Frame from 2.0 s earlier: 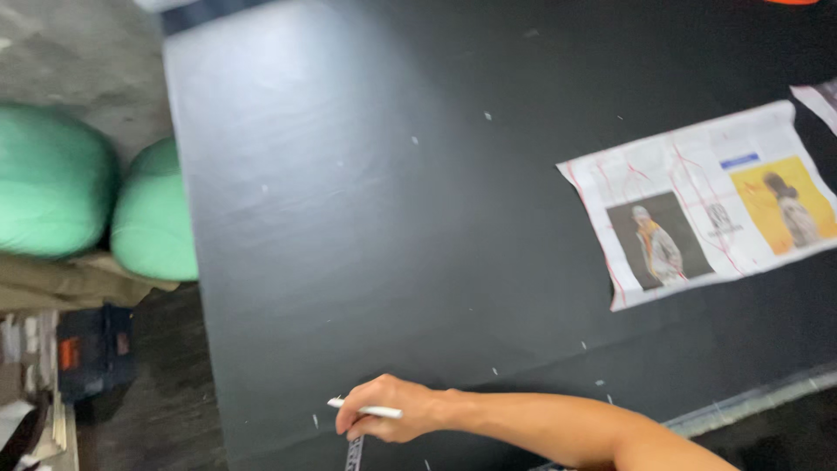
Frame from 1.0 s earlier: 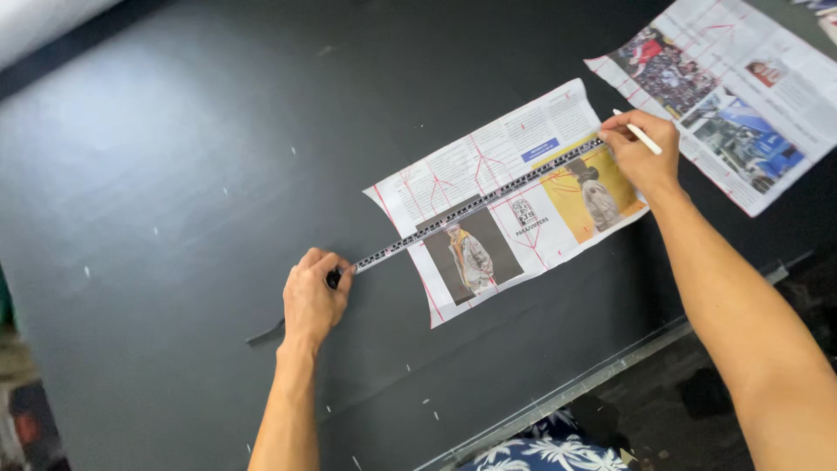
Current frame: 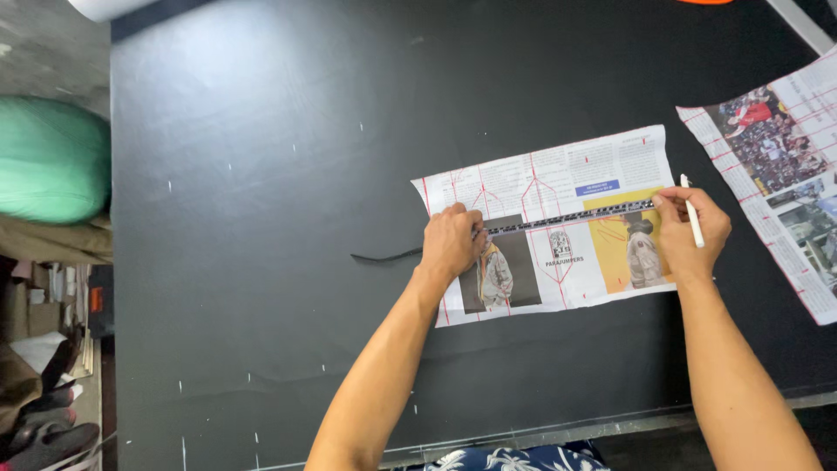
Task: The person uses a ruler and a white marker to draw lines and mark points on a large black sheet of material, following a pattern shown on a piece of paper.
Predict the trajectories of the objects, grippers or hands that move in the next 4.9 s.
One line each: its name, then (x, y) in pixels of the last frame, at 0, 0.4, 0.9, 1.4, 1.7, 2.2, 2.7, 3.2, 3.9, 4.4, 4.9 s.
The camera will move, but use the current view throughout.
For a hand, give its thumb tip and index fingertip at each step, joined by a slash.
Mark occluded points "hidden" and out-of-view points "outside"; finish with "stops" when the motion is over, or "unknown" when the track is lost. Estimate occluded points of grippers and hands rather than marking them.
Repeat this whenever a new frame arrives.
tape measure: (565, 218) (533, 217) (154, 365) (117, 384) (122, 375) (130, 370) (125, 374) (125, 374) (122, 372) (116, 374) (115, 375)
white marker pen: (692, 212) (695, 208) (519, 226) (384, 239) (316, 246) (180, 298) (136, 283) (129, 286) (128, 285) (121, 297) (124, 327)
left hand: (487, 231)/(480, 228) (462, 248)/(451, 250) (155, 427)/(148, 439) (118, 444)/(115, 451) (127, 442)/(125, 452) (135, 442)/(130, 455) (125, 444)/(120, 456) (122, 443)/(120, 457) (120, 443)/(116, 456) stops

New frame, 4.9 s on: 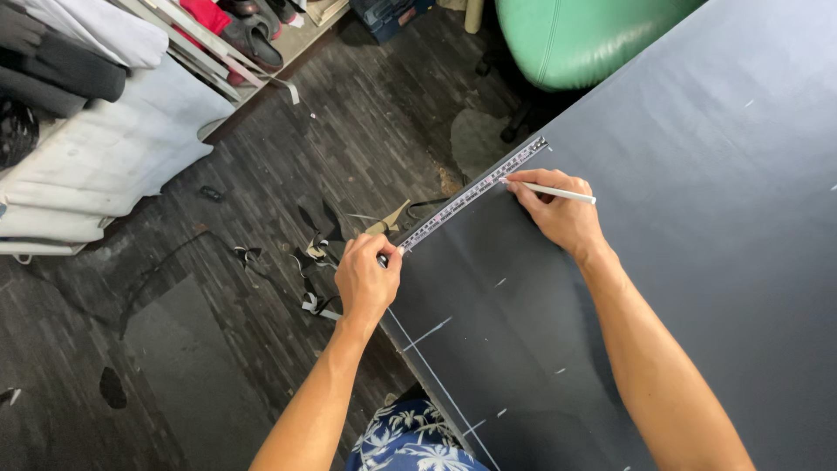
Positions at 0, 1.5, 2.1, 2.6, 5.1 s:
tape measure: (468, 196) (465, 193) (461, 193) (468, 197) outside
white marker pen: (551, 191) (493, 219) (486, 216) (582, 318) hidden
left hand: (400, 251)/(390, 259) (397, 247)/(386, 254) (395, 247)/(384, 254) (405, 249)/(392, 254) outside
right hand: (515, 188)/(512, 176) (462, 221)/(457, 211) (459, 221)/(456, 213) (560, 303)/(554, 286) outside

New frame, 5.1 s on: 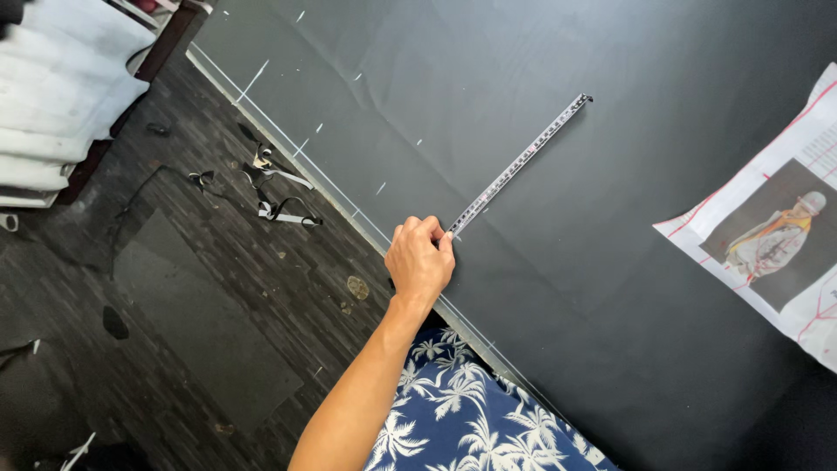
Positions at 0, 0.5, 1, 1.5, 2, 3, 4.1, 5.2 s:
white marker pen: hidden (707, 157) (652, 108) (653, 103) (657, 104) (608, 150) (601, 152) (552, 201)
right hand: (817, 297)/(835, 286) (669, 127)/(656, 121) (615, 101)/(612, 93) (615, 98)/(610, 94) (619, 100)/(611, 94) (572, 145)/(568, 133) (566, 153)/(562, 145) (516, 197)/(512, 188)

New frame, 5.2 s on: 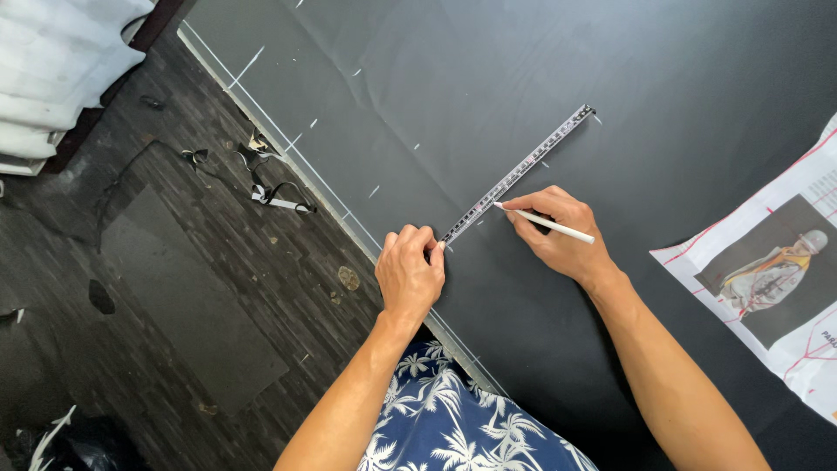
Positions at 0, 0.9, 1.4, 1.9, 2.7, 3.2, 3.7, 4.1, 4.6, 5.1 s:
tape measure: (514, 177) (513, 177) (502, 177) (527, 145) (539, 144) stops
white marker pen: (545, 222) (539, 221) (635, 307) (713, 400) (635, 130) (628, 135) (631, 137) (634, 137) (633, 137) (641, 137)
left hand: (442, 245)/(431, 251) (441, 244)/(431, 253) (439, 240)/(426, 248) (454, 204)/(440, 209) (459, 211)/(448, 216) stops
right hand: (509, 215)/(506, 205) (512, 220)/(509, 210) (607, 274)/(603, 252) (693, 356)/(691, 335) (624, 112)/(618, 86) (616, 116)/(610, 90) (620, 115)/(608, 96) (619, 115)/(610, 95) (618, 116)/(611, 93) (623, 115)/(618, 92)

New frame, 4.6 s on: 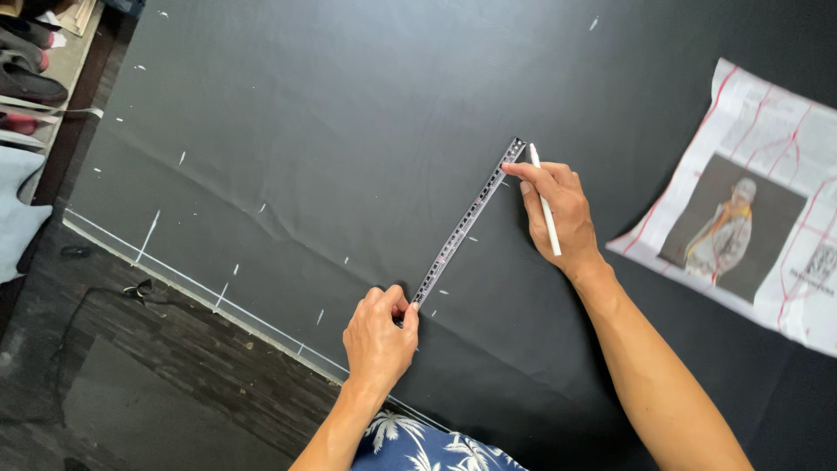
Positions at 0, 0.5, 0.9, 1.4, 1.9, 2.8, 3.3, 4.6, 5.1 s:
white marker pen: (545, 200) (552, 199) (549, 199) (550, 197) (548, 200) (549, 200) (549, 200) (590, 147) (584, 146)
right hand: (525, 183)/(509, 167) (528, 183)/(516, 165) (527, 181)/(512, 168) (528, 180)/(512, 167) (527, 183)/(512, 168) (527, 182)/(512, 169) (528, 183)/(514, 167) (549, 145)/(541, 140) (541, 144)/(538, 142)

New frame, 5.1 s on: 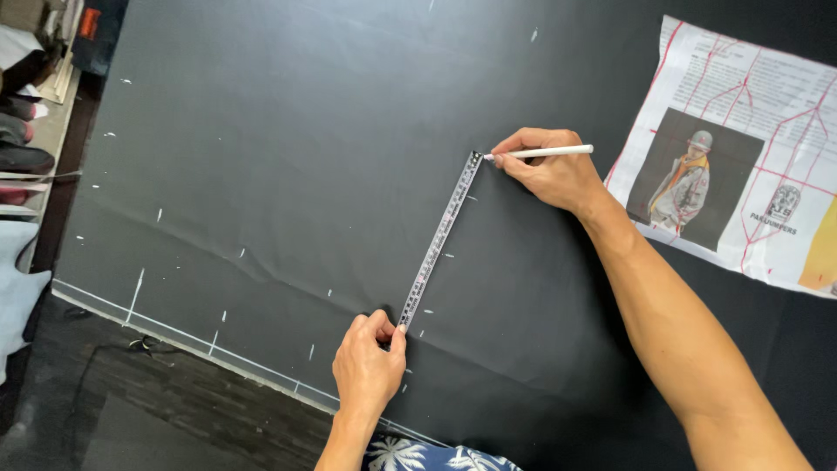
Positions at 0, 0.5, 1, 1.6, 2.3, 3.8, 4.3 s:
tape measure: (438, 242) (438, 242) (434, 241) (137, 135) (125, 131) (102, 126) (101, 125)
white marker pen: (540, 153) (538, 150) (532, 145) (558, 144) (458, 50) (158, 76) (158, 77)
left hand: (401, 329)/(389, 343) (401, 327)/(388, 342) (401, 324)/(387, 335) (131, 223)/(123, 234) (94, 207)/(86, 218) stops
right hand: (499, 157)/(497, 155) (500, 156)/(498, 155) (498, 154)/(497, 153) (528, 132)/(524, 131) (446, 50)/(447, 54) (125, 81)/(102, 68) (124, 79)/(102, 67)

